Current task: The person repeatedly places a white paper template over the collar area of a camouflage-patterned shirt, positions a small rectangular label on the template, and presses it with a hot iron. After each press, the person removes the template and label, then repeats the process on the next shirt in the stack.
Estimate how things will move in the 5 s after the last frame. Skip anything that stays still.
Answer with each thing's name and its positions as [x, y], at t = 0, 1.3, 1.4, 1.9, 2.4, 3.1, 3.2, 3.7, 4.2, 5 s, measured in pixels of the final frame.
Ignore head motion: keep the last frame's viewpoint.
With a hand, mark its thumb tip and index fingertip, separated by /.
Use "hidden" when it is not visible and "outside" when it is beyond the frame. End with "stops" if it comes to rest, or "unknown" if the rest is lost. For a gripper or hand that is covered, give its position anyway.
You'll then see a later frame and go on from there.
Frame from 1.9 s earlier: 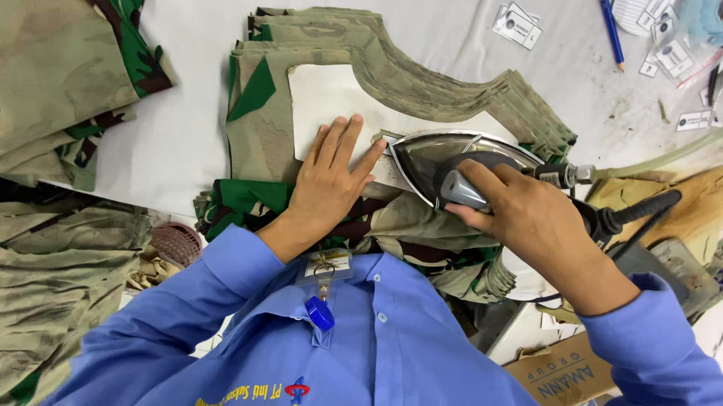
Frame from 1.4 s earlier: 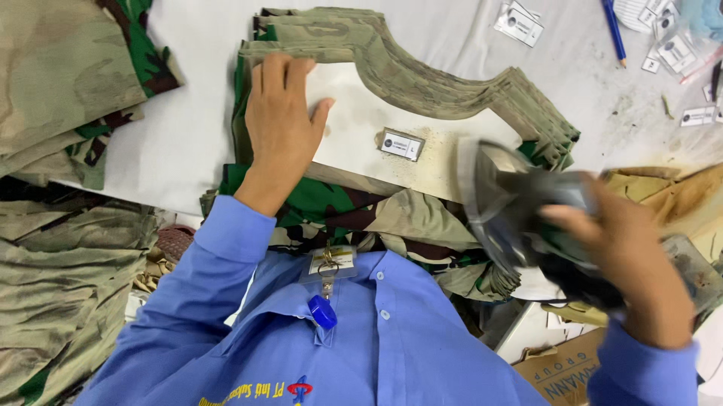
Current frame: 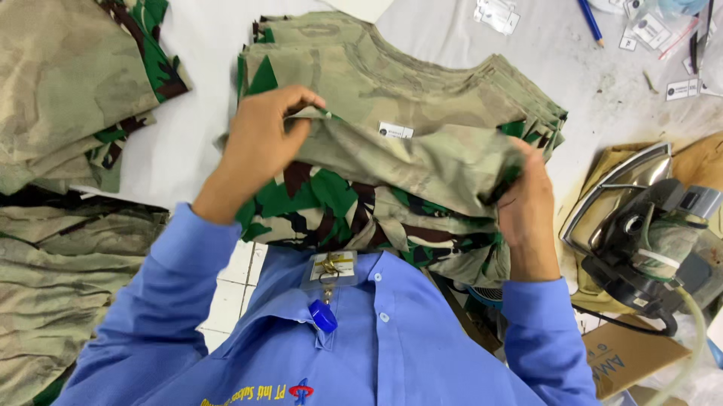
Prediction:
steam iron: [636, 231] [636, 231] [636, 231] [636, 231] [636, 231] [636, 231] [636, 231] [636, 231] [636, 231] [526, 190]
white paper collar template: [361, 6] outside outside [400, 139] [399, 125] stops
small white size label: hidden hidden hidden hidden hidden [507, 29] [514, 29] [424, 132] [393, 136] [393, 136]
camouflage shirt panel: [401, 164] [383, 122] stops
left hand: [307, 128]/[320, 111] outside outside [336, 87]/[338, 72] [379, 151]/[375, 99] [386, 142]/[380, 94] [385, 141]/[379, 93] [379, 140]/[372, 97] [372, 150]/[368, 102] [372, 152]/[384, 120]
right hand: [526, 159]/[517, 145] [435, 132]/[458, 95] [437, 131]/[462, 93] [495, 153]/[497, 163] [496, 136]/[508, 150] [515, 36]/[521, 21] [516, 31]/[527, 23] [425, 132]/[434, 123] [615, 172]/[624, 154] [545, 176]/[555, 153]

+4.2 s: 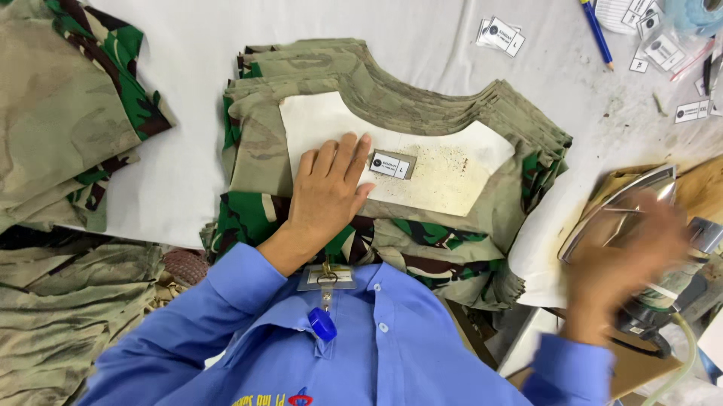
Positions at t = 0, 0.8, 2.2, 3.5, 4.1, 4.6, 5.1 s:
steam iron: [633, 242] [528, 228] [629, 246] stops
white paper collar template: [393, 156] [393, 156] [382, 113] [335, 7] [335, 7] [335, 7] outside
camouflage shirt panel: hidden hidden hidden [380, 186] [388, 172] [379, 172] [379, 172]
left hand: [369, 182]/[365, 138] [370, 185]/[382, 157] [269, 105]/[241, 78] [286, 122]/[270, 114] [362, 183]/[343, 137] [358, 175]/[335, 103] outside
right hand: [621, 213]/[632, 196] [549, 219]/[560, 192] [424, 235]/[437, 210] [494, 189]/[497, 189] [461, 181]/[465, 155] [460, 170]/[472, 139] [464, 169]/[480, 145]

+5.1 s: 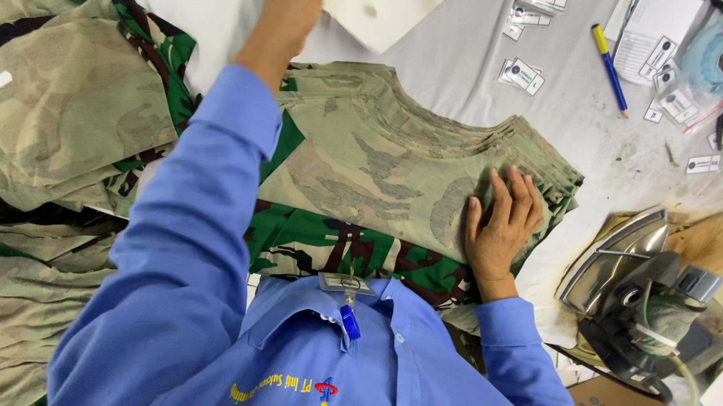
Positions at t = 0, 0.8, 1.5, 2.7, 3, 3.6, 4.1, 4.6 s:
white paper collar template: [378, 18] [402, 175] stops
left hand: outside [356, 147]/[348, 120] [394, 193]/[391, 155] [389, 191]/[384, 154] [376, 213]/[390, 172] stops
right hand: [476, 196]/[493, 175] [484, 205]/[492, 213] [543, 166]/[542, 166] [418, 201]/[428, 187] [696, 285]/[714, 314] [448, 224]/[447, 212] [406, 218]/[409, 193] [407, 218]/[409, 194]

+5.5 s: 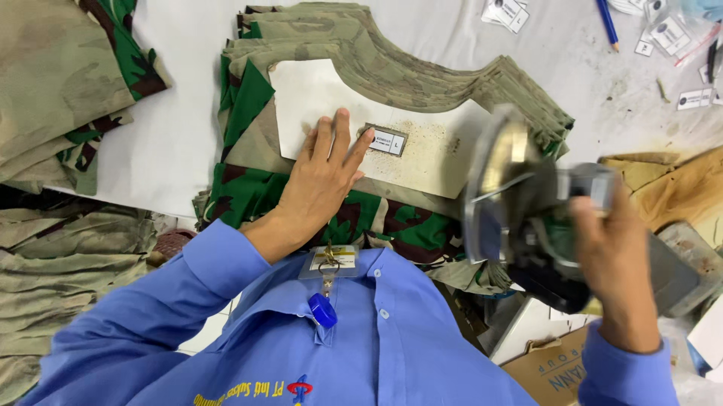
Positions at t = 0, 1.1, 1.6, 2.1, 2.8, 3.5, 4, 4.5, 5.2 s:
steam iron: [537, 214] [603, 251] [637, 247] stops
white paper collar template: [386, 132] [386, 132] [389, 134] hidden hidden hidden hidden hidden outside
camouflage shirt panel: hidden hidden hidden [346, 229] [367, 232] [361, 208] [362, 207] [364, 201] [401, 151]
left hand: [358, 174]/[371, 129] [299, 91]/[284, 70] [297, 77]/[286, 74] [227, 66]/[166, 24] [270, 162]/[270, 162] [276, 133]/[280, 129] [242, 193]/[240, 191] [246, 175]/[244, 174] [310, 62]/[310, 72]
right hand: [581, 201]/[577, 180] [672, 232]/[651, 219] [475, 191]/[493, 164] [438, 255]/[442, 235] [494, 239]/[496, 240] [467, 289]/[473, 286] [491, 282]/[499, 280] [465, 202]/[474, 197] [539, 166]/[547, 134]

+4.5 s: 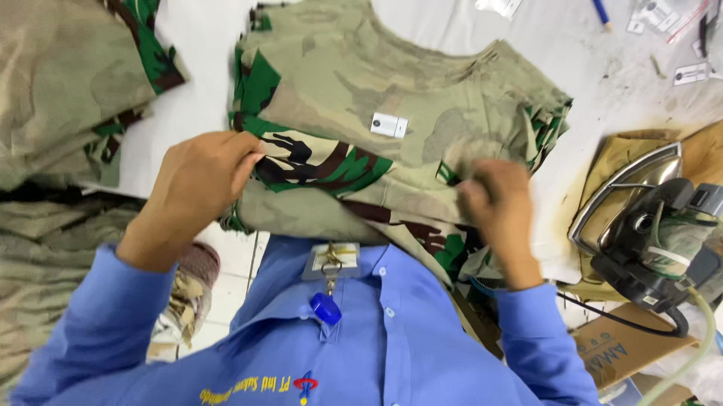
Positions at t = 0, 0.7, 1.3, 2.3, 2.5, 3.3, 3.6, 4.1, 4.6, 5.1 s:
white paper collar template: hidden outside outside outside outside [388, 117] [391, 112] stops
small white size label: hidden hidden hidden hidden hidden hidden hidden outside [458, 127] [456, 124]
camouflage shirt panel: [367, 180] [400, 129] [381, 152] [377, 137] stops
left hand: [256, 155]/[254, 155] [313, 48]/[312, 57] [309, 221]/[300, 217] unknown
right hand: [465, 180]/[474, 174] [534, 140]/[539, 108] [431, 249]/[426, 247] [439, 123]/[480, 77] [440, 121]/[480, 75] [469, 112]/[481, 132] [474, 113]/[486, 135] [508, 7]/[523, 1] [458, 123]/[461, 126] [460, 125]/[462, 128]

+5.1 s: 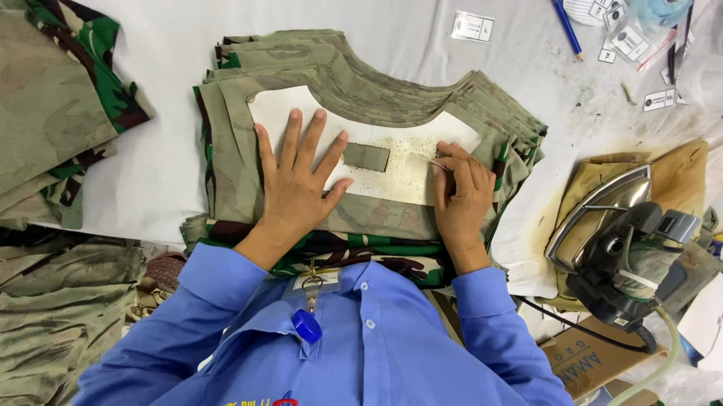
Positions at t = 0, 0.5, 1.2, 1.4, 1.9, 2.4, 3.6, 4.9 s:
steam iron: [617, 242] [617, 242] [611, 240] [609, 240] [444, 201] [426, 193] [605, 256] [605, 256]
small white size label: [432, 161] [367, 164] [365, 164] stops
camouflage shirt panel: hidden hidden hidden hidden hidden [333, 249] [352, 264] [341, 252]
left hand: [353, 175]/[348, 135] [349, 176]/[343, 133] [345, 189]/[352, 151] [346, 190]/[350, 148] [347, 188]/[351, 149] [323, 165]/[316, 130] [287, 276]/[277, 241] [222, 274]/[221, 274]
right hand: [435, 163]/[438, 166] [373, 174]/[381, 162] [658, 229]/[679, 227] [654, 229]/[660, 230] [429, 233]/[445, 188] [402, 220]/[424, 187] [425, 283]/[434, 258] [427, 280]/[432, 278]

